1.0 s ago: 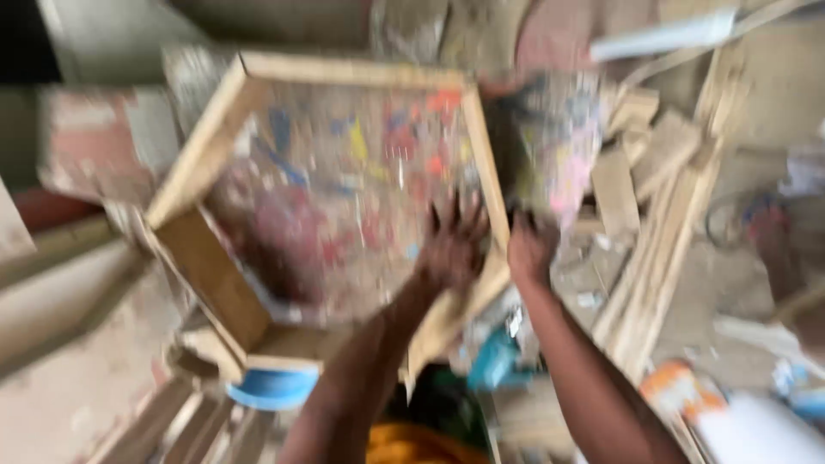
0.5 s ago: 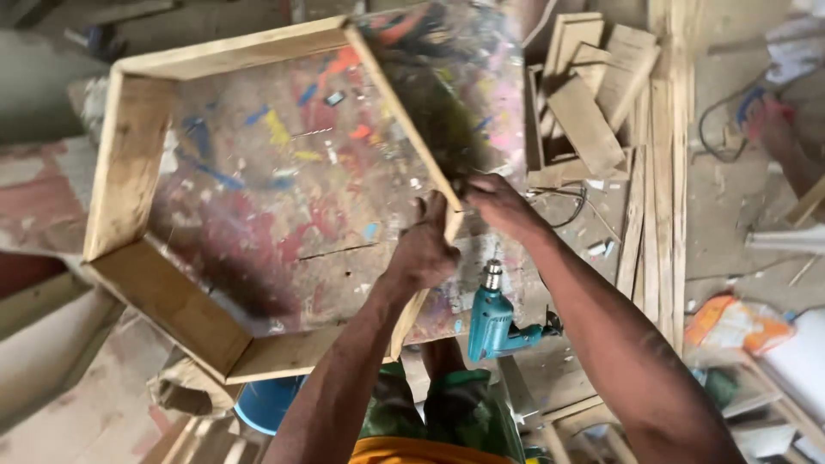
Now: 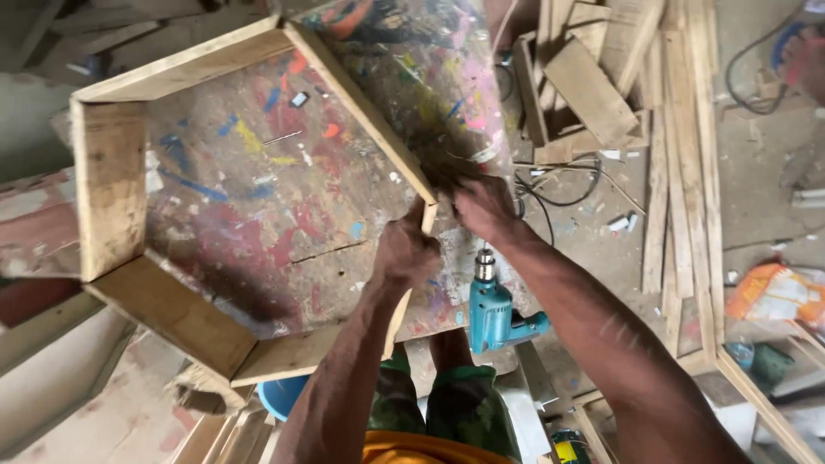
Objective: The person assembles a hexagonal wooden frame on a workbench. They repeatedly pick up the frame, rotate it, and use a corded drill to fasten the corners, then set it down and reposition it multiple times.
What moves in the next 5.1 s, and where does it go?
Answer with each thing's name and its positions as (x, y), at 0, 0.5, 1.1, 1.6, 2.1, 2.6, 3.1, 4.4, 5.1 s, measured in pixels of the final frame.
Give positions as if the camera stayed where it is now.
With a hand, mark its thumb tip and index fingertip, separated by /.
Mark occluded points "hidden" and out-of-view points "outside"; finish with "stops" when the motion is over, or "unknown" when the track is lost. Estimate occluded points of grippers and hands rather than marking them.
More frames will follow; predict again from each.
hexagonal wooden frame: (255, 200) (263, 208) (259, 204) (296, 203) (284, 206) (274, 209) (259, 211) (272, 223) (223, 243)
left hand: (428, 241)/(428, 185) (429, 236)/(428, 194) (362, 296)/(369, 279) (394, 303)/(402, 289) (391, 297)/(401, 287) (403, 294)/(410, 281) (399, 268)/(379, 233) (223, 386)/(187, 375) (208, 318)/(232, 311)
right hand: (443, 200)/(447, 196) (449, 188)/(450, 188) (387, 289)/(410, 273) (406, 315)/(419, 292) (400, 315)/(414, 296) (387, 313)/(397, 295) (413, 295)/(422, 288) (404, 293)/(418, 283) (307, 319)/(323, 308)

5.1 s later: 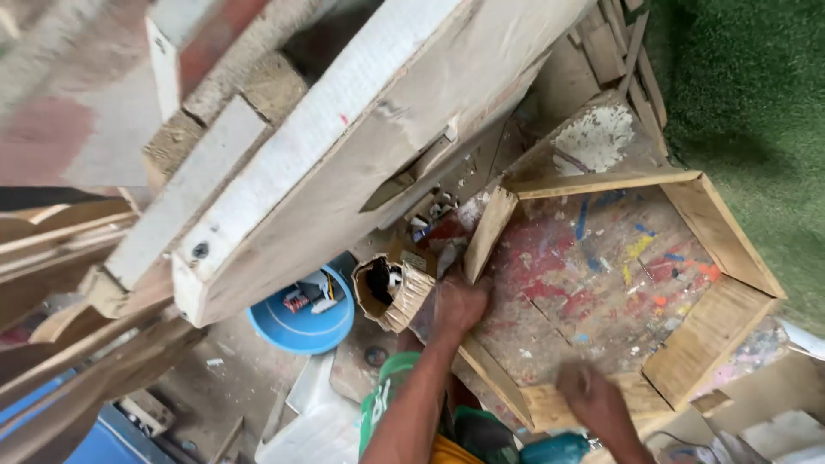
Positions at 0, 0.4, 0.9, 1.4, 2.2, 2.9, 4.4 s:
hexagonal wooden frame: (612, 303) (609, 300) (610, 285) (616, 285) (601, 280) (626, 302) (653, 304)
left hand: (486, 277)/(468, 274) (468, 288)/(456, 267) (465, 272)/(456, 276) (460, 281)/(436, 288) (463, 278)/(447, 253) (501, 272)/(476, 243) (677, 355)/(667, 351)
right hand: (558, 378)/(559, 377) (557, 200)/(544, 176) (553, 192)/(546, 184) (575, 192)/(568, 169) (703, 223)/(702, 199) (728, 393)/(776, 397) (624, 409)/(613, 409)

